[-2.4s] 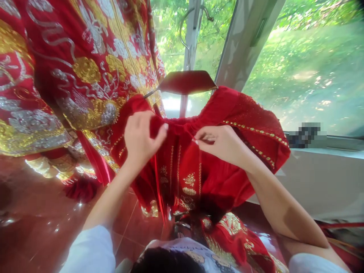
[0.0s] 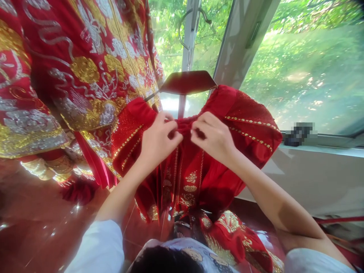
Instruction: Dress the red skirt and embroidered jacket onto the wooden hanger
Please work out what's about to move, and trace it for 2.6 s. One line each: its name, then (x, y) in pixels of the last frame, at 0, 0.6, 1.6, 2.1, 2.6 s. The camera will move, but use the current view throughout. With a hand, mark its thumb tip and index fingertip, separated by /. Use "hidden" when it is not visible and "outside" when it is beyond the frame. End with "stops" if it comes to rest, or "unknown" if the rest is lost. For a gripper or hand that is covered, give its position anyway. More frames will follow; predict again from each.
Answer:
left hand: (175, 132)/(174, 137) (171, 131)/(165, 126) unknown
right hand: (197, 128)/(194, 133) (204, 120)/(206, 125) (238, 94)/(229, 99) (252, 94)/(246, 109) (243, 95)/(229, 98)

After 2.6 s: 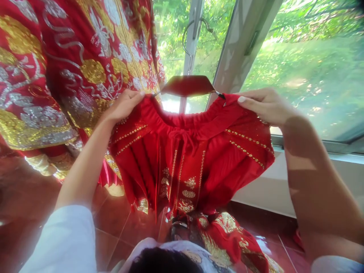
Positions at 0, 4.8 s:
red skirt with gold trim: (187, 155) (187, 167)
red jacket with gold phoenix embroidery: (229, 239) (118, 104)
wooden hanger with metal clips: (187, 85) (179, 90)
left hand: (147, 91)/(135, 106) (140, 108)/(139, 93)
right hand: (239, 98)/(228, 102) (139, 87)/(146, 88)

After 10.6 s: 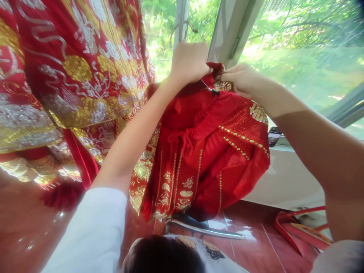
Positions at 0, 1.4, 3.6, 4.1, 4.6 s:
red skirt with gold trim: (191, 159) (189, 159) (167, 151) stops
red jacket with gold phoenix embroidery: (222, 82) (235, 81) (188, 145) (182, 136) (177, 129)
wooden hanger with metal clips: (196, 78) (197, 83) (177, 87) stops
left hand: (211, 66)/(201, 66) (215, 74)/(218, 69) (162, 90)/(153, 102) (149, 67)/(131, 87) (145, 66)/(129, 88)
right hand: (216, 79)/(216, 84) (279, 65)/(275, 63) (206, 95)/(198, 96) (210, 76)/(220, 89) unknown

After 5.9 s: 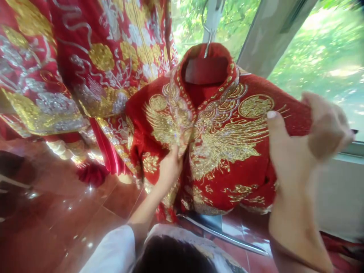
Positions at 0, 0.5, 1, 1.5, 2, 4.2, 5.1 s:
left hand: (178, 158)/(181, 155) (172, 168)/(169, 171) (191, 170)/(190, 164) (161, 185)/(162, 189) (165, 195)/(163, 191) unknown
right hand: (267, 119)/(301, 92) (201, 153)/(217, 132) (189, 150)/(192, 130) (216, 201)/(225, 201) (191, 205)/(193, 200) (189, 202)/(187, 202) (179, 202)/(183, 213)

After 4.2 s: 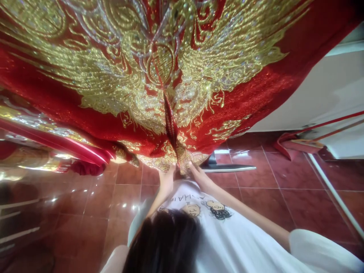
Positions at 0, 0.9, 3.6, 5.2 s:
right hand: (184, 161)/(182, 161) (175, 165)/(181, 173) unknown

